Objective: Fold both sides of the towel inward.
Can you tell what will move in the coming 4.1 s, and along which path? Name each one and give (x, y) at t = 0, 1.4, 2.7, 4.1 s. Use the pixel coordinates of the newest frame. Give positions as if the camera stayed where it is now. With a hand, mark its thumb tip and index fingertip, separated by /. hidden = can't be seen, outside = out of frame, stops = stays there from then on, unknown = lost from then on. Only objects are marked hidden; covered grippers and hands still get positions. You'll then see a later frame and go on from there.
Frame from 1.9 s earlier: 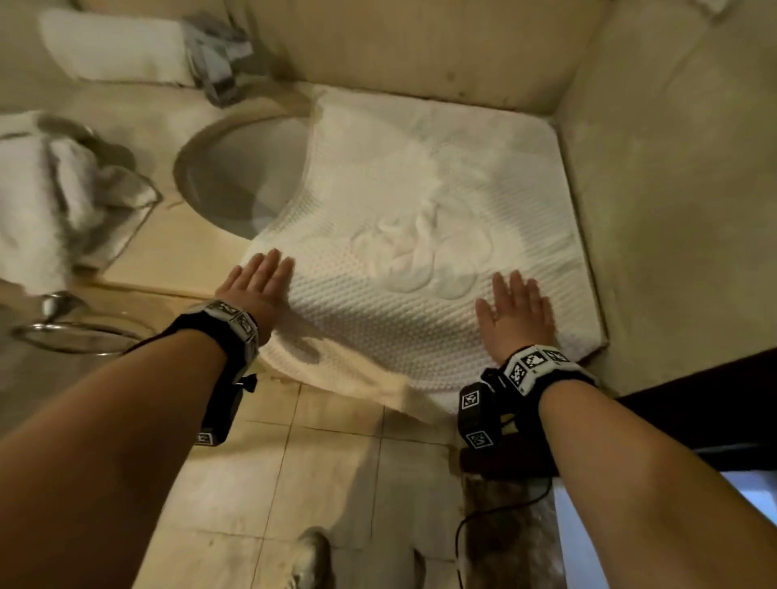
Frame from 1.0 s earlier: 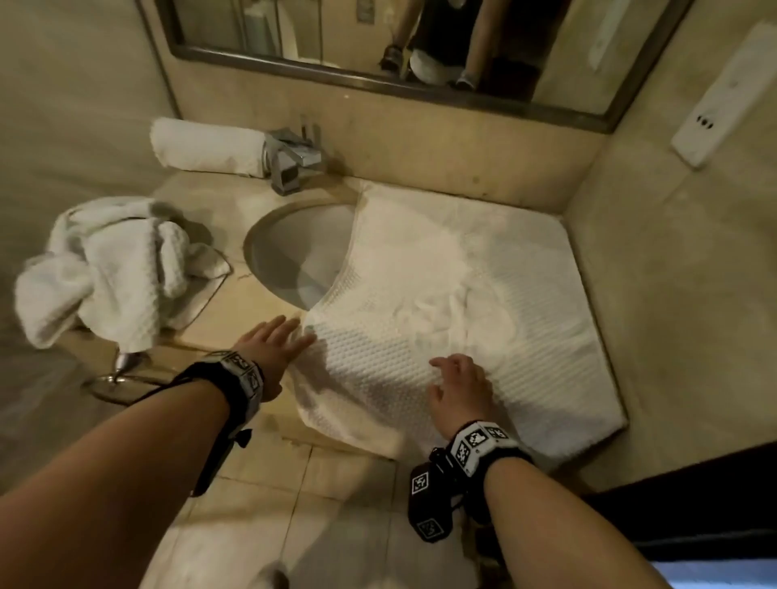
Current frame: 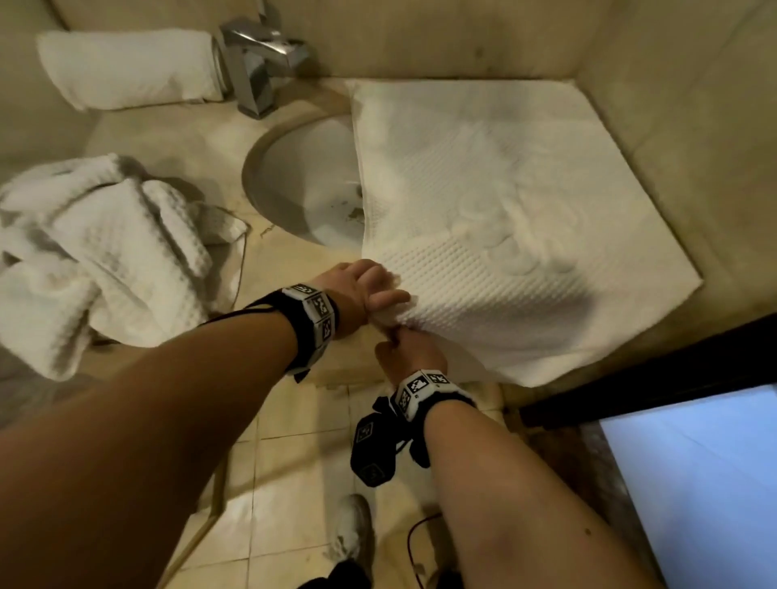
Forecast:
white waffle-textured towel: (510, 237) (524, 198) (511, 188) (509, 210)
left hand: (372, 317)/(412, 283) (584, 192)/(577, 190) (384, 116)/(379, 112) (483, 86)/(466, 85)
right hand: (383, 345)/(383, 339) (664, 249)/(654, 266) (475, 153)/(470, 154) (575, 100)/(574, 101)

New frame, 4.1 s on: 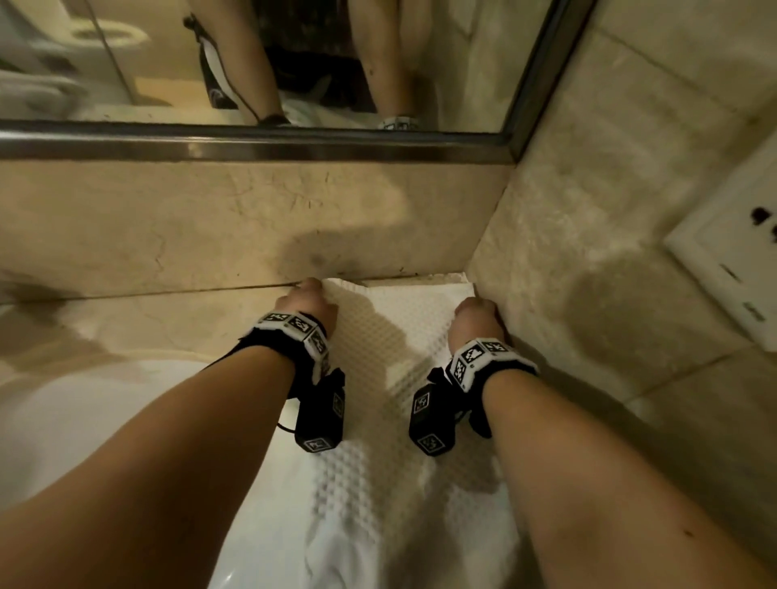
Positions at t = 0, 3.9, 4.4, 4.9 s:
white waffle-textured towel: (401, 425) (416, 558) outside outside
left hand: (329, 301)/(313, 289) (319, 515)/(285, 555) outside outside
right hand: (461, 318)/(465, 309) (513, 507)/(533, 504) outside outside

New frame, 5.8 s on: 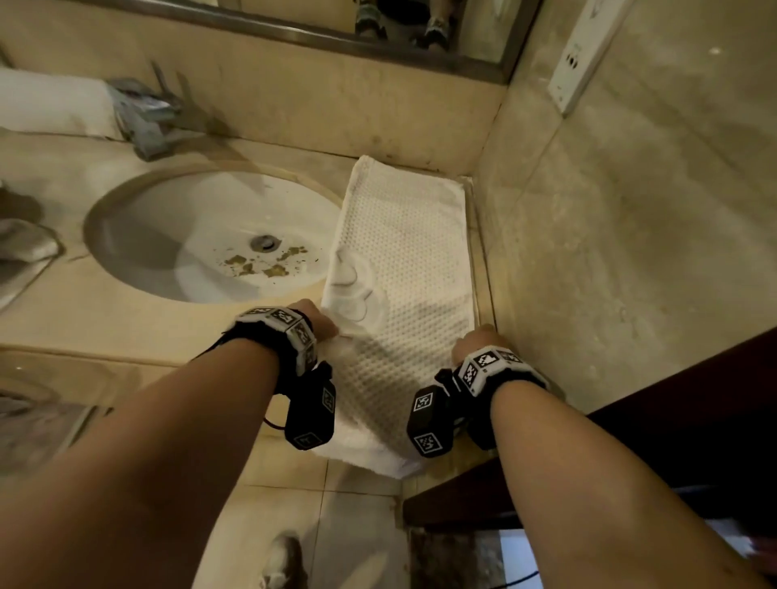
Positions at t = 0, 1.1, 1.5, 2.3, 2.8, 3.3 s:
left hand: (328, 333)/(315, 338) (312, 428)/(308, 401) (318, 439)/(303, 411) (307, 394)/(309, 395) (345, 341)/(338, 306) (373, 298)/(363, 253)

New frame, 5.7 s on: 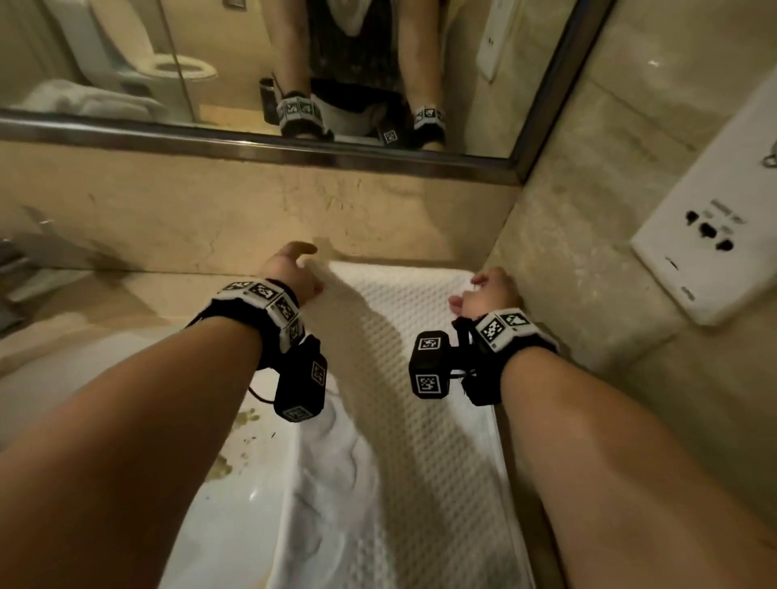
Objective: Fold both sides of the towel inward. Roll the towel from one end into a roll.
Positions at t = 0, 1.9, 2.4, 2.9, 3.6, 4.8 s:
white waffle-textured towel: (395, 419) (395, 440) (383, 427) (388, 461) (388, 461) (388, 511)
left hand: (313, 274)/(310, 249) (313, 340)/(302, 323) (322, 290)/(312, 259) (361, 453)/(355, 388) outside/(342, 542) outside

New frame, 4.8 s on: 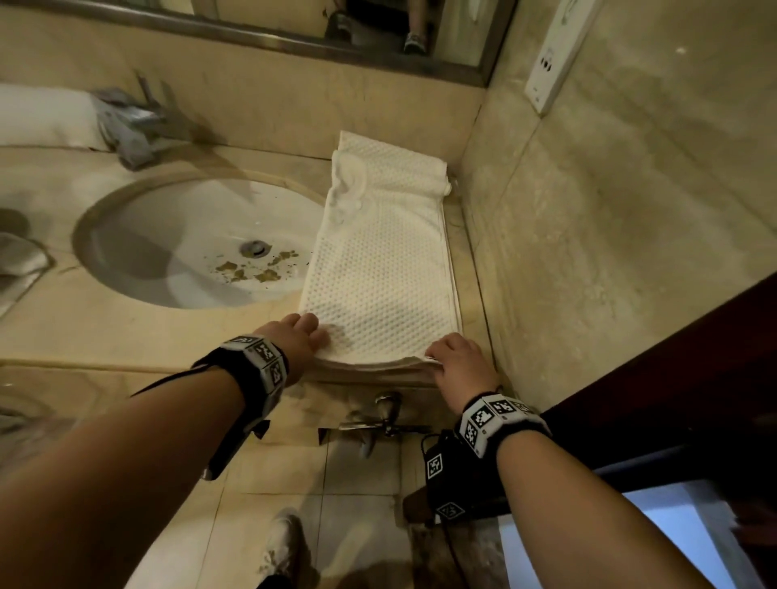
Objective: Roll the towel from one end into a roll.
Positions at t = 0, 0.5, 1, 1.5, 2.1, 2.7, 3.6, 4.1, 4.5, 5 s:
white waffle-textured towel: (382, 261) (384, 262) (383, 258) (384, 255) (384, 259) (386, 265) (384, 267) (383, 270) (382, 272) (380, 279)
left hand: (302, 363)/(326, 328) (314, 349)/(337, 324) (340, 337)/(335, 328) (327, 321)/(325, 318) (330, 335)/(329, 324) (330, 326)/(329, 321) (339, 342)/(338, 324) (348, 342)/(346, 311) (348, 321)/(351, 306) (324, 387)/(335, 335)
right hand: (428, 364)/(423, 350) (436, 345)/(424, 329) (408, 340)/(411, 334) (409, 338)/(395, 330) (397, 335)/(397, 333) (384, 361)/(393, 341) (404, 335)/(399, 325) (393, 349)/(399, 333) (394, 346)/(400, 320) (393, 344)/(396, 328)

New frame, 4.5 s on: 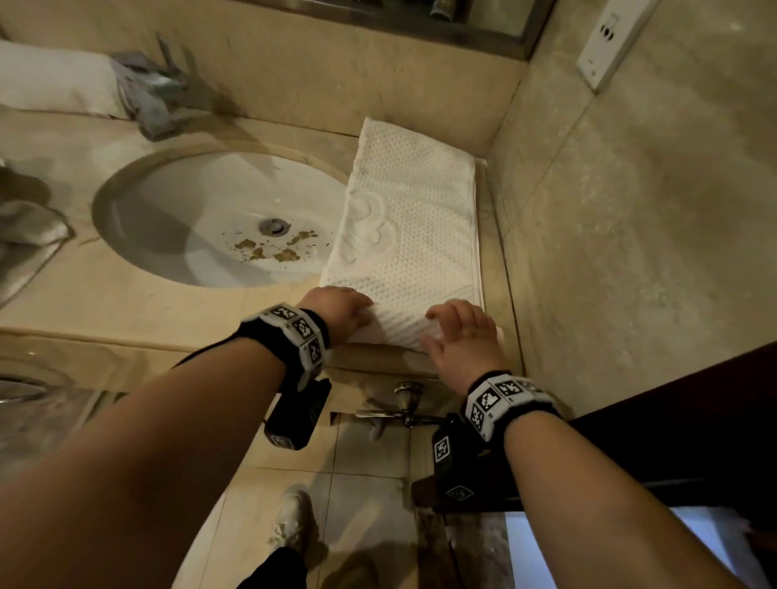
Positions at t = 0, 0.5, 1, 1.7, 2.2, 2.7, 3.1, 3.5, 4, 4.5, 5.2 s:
white waffle-textured towel: (407, 257) (404, 265) (399, 268) (401, 270) (405, 267) (403, 271) (406, 267) (404, 273) (400, 272) (397, 268) (406, 283)
left hand: (372, 309)/(374, 293) (344, 375)/(357, 322) (368, 317)/(374, 297) (364, 338)/(371, 299) (367, 322)/(375, 283) (361, 324)/(366, 281) (366, 310)/(373, 288) (362, 318)/(371, 273) (361, 334)/(366, 287) (354, 317)/(373, 277) (358, 321)/(385, 275)
right hand: (419, 337)/(425, 310) (417, 335)/(420, 318) (415, 343)/(418, 325) (406, 345)/(420, 321) (404, 355)/(418, 307) (401, 328)/(420, 313) (415, 352)/(416, 305) (405, 323)/(413, 305) (408, 351)/(409, 306) (405, 310)/(407, 278) (408, 314)/(410, 299)

